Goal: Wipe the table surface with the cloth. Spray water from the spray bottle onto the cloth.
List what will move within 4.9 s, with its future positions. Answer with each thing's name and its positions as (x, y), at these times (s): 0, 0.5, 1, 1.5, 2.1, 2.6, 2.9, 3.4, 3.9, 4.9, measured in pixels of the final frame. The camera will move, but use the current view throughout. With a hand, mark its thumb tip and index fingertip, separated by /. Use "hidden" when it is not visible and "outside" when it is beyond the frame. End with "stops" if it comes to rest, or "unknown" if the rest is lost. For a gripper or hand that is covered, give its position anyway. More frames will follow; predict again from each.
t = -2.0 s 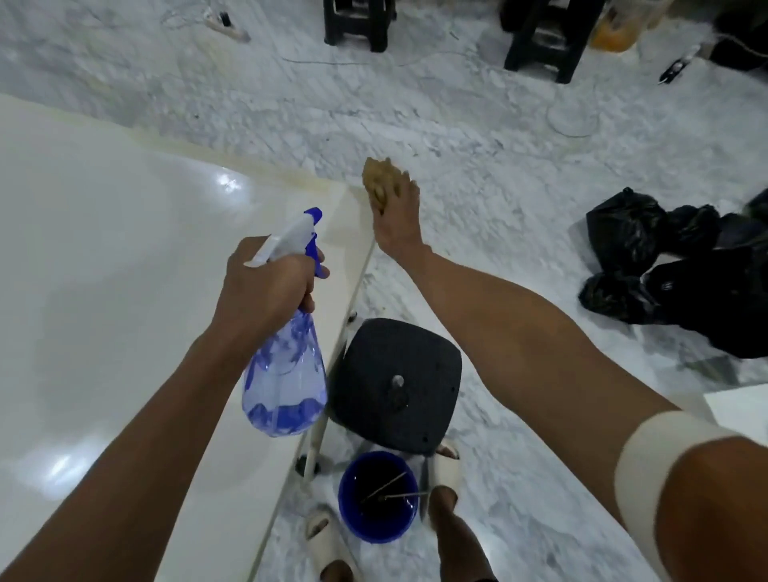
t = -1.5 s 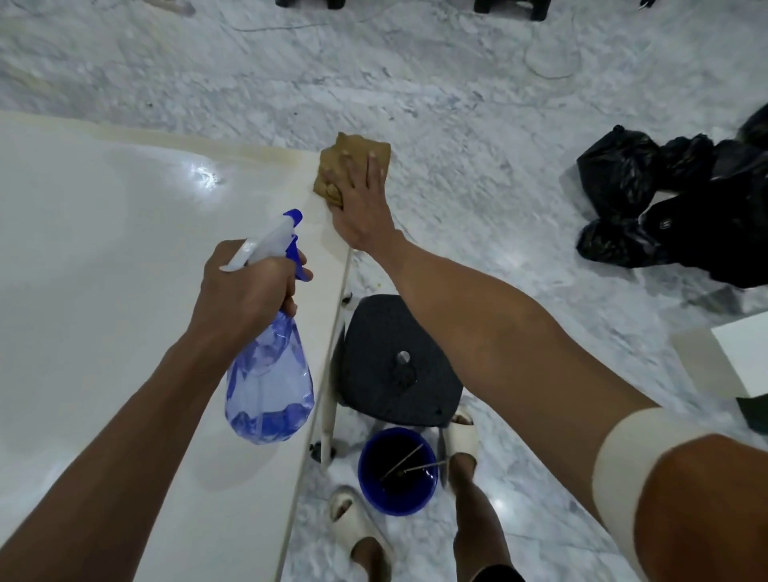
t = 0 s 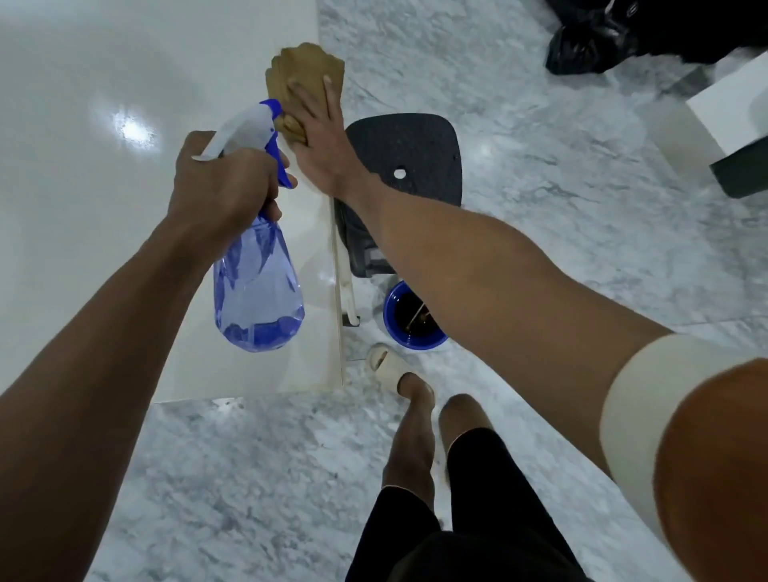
blue spray bottle: (256, 240) (242, 362) (243, 475) outside outside outside outside (627, 320) outside outside
folded brown cloth: (304, 89) (311, 195) (315, 279) (320, 364) (318, 502) (450, 539) (609, 422) (765, 92) outside outside
left hand: (264, 185)/(273, 172) (248, 312)/(247, 278) (251, 440)/(259, 402) outside/(259, 552) outside outside outside (634, 249)/(673, 227) outside outside
right hand: (289, 132)/(285, 110) (297, 243)/(290, 211) (293, 333)/(286, 304) (299, 414)/(296, 378) (323, 509)/(324, 495) (491, 542)/(460, 533) (661, 432)/(619, 409) outside/(767, 72) outside outside

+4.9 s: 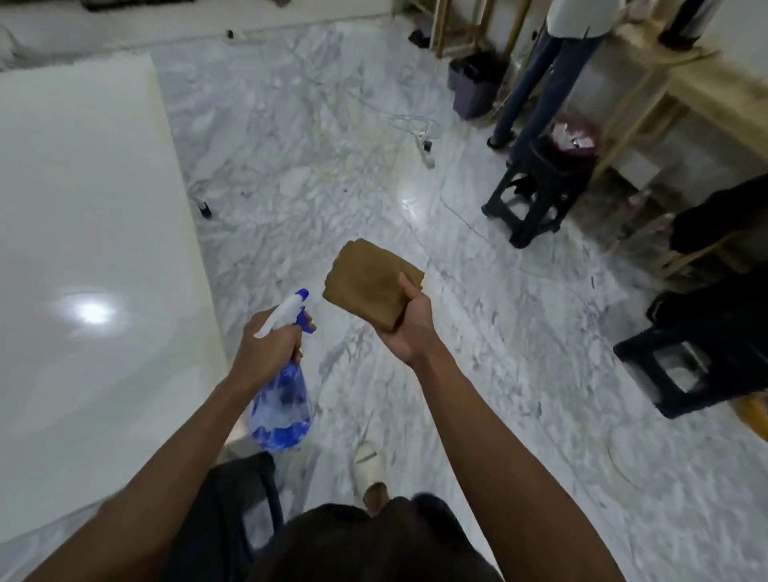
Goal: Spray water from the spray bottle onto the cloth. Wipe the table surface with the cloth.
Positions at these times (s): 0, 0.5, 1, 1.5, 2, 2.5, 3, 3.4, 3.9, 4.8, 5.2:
blue spray bottle: (282, 379) (263, 194) (186, 92) (108, 32) (96, 23) outside (90, 27) (92, 47) (132, 96) (78, 211) (90, 289)
folded brown cloth: (371, 283) (316, 128) (197, 45) outside outside (140, 0) (129, 55) (135, 61) (146, 96) (161, 179) (172, 232)
left hand: (294, 319)/(309, 332) (266, 164)/(275, 155) (174, 67)/(181, 61) outside/(108, 1) outside/(93, 0) outside (73, 9)/(82, 18) (72, 31)/(79, 35) (108, 77)/(113, 82) (49, 188)/(57, 186) (66, 252)/(78, 254)
right hand: (397, 275)/(381, 272) (332, 118)/(318, 123) (209, 31)/(201, 42) outside outside outside/(135, 3) (137, 61)/(130, 65) (145, 72)/(133, 72) (159, 112)/(142, 107) (175, 201)/(159, 190) (185, 260)/(167, 245)

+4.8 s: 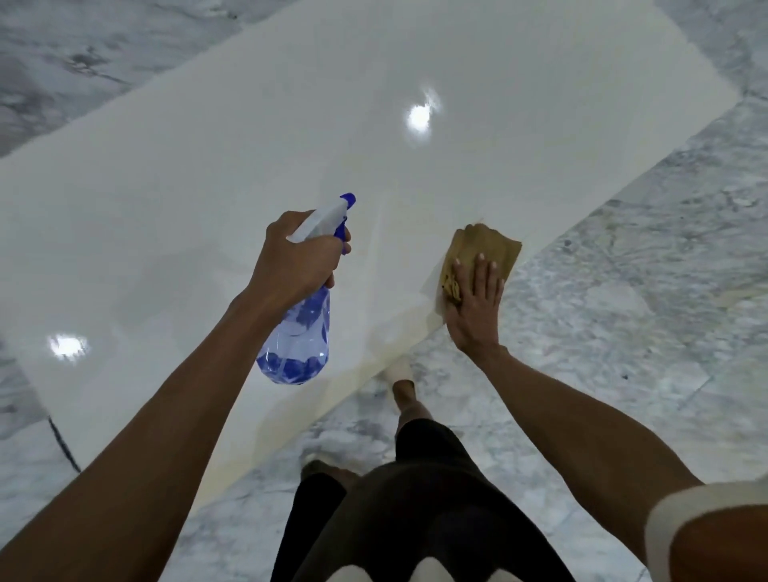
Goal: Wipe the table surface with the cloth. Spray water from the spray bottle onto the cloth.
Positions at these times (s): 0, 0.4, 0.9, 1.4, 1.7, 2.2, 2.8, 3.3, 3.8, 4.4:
blue spray bottle: (302, 302) (169, 408) (4, 535) outside outside outside outside outside (633, 345) outside
folded brown cloth: (479, 263) (390, 329) (284, 408) (178, 488) (128, 521) outside outside outside outside outside
left hand: (327, 247)/(342, 244) (204, 359)/(224, 354) (38, 486)/(66, 478) outside outside outside outside outside (759, 326)/(746, 344) outside
right hand: (449, 296)/(463, 263) (355, 359)/(374, 323) (246, 431)/(270, 400) (136, 516)/(164, 478) (87, 548)/(112, 514) outside outside outside outside outside

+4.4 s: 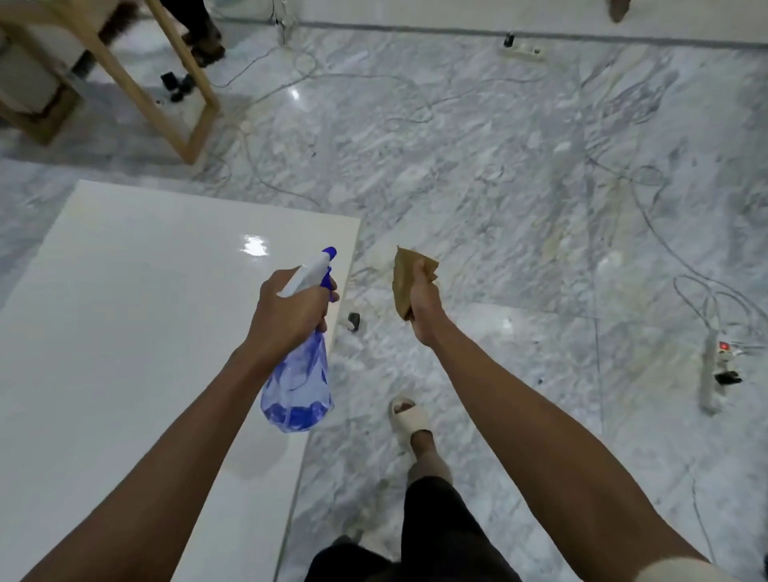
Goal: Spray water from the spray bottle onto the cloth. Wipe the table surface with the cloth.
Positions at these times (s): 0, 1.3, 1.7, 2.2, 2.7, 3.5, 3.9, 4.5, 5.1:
blue spray bottle: (299, 350) (260, 326) (233, 406) (203, 521) outside outside outside outside outside
folded brown cloth: (410, 280) (343, 244) (329, 292) (309, 375) (275, 506) outside outside outside outside
left hand: (319, 285)/(330, 297) (269, 287)/(278, 279) (244, 362)/(256, 351) (214, 477)/(229, 456) outside outside outside outside outside
right hand: (416, 260)/(395, 276) (325, 273)/(332, 251) (311, 322)/(319, 299) (286, 409)/(296, 381) (244, 550)/(261, 507) outside outside outside outside

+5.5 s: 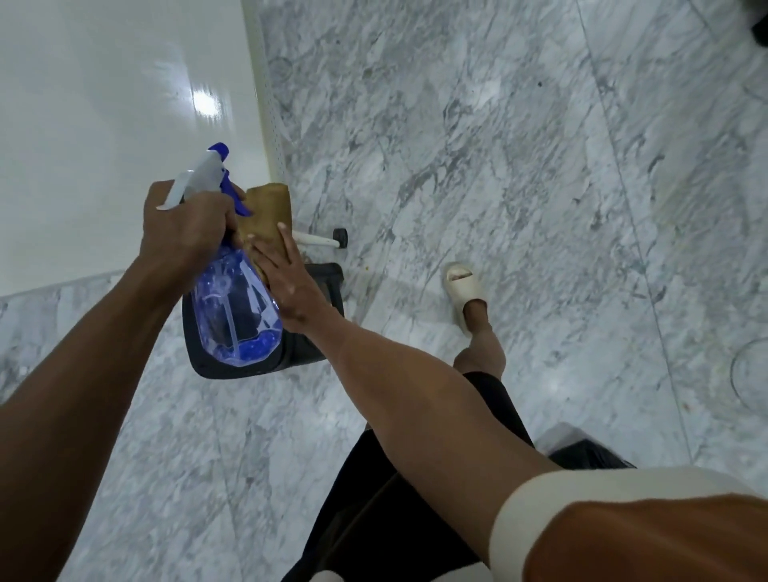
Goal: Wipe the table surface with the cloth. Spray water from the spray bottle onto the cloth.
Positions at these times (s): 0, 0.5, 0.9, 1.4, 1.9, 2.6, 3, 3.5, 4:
blue spray bottle: (228, 266) (214, 311) (105, 410) outside outside outside outside outside outside
folded brown cloth: (264, 224) (304, 300) (213, 282) (1, 390) outside outside outside outside outside
left hand: (223, 217)/(225, 203) (187, 261)/(200, 235) (48, 365)/(48, 340) outside outside outside outside outside outside
right hand: (260, 280)/(258, 265) (290, 284)/(304, 293) (201, 252)/(215, 260) outside/(8, 365) outside outside outside outside outside

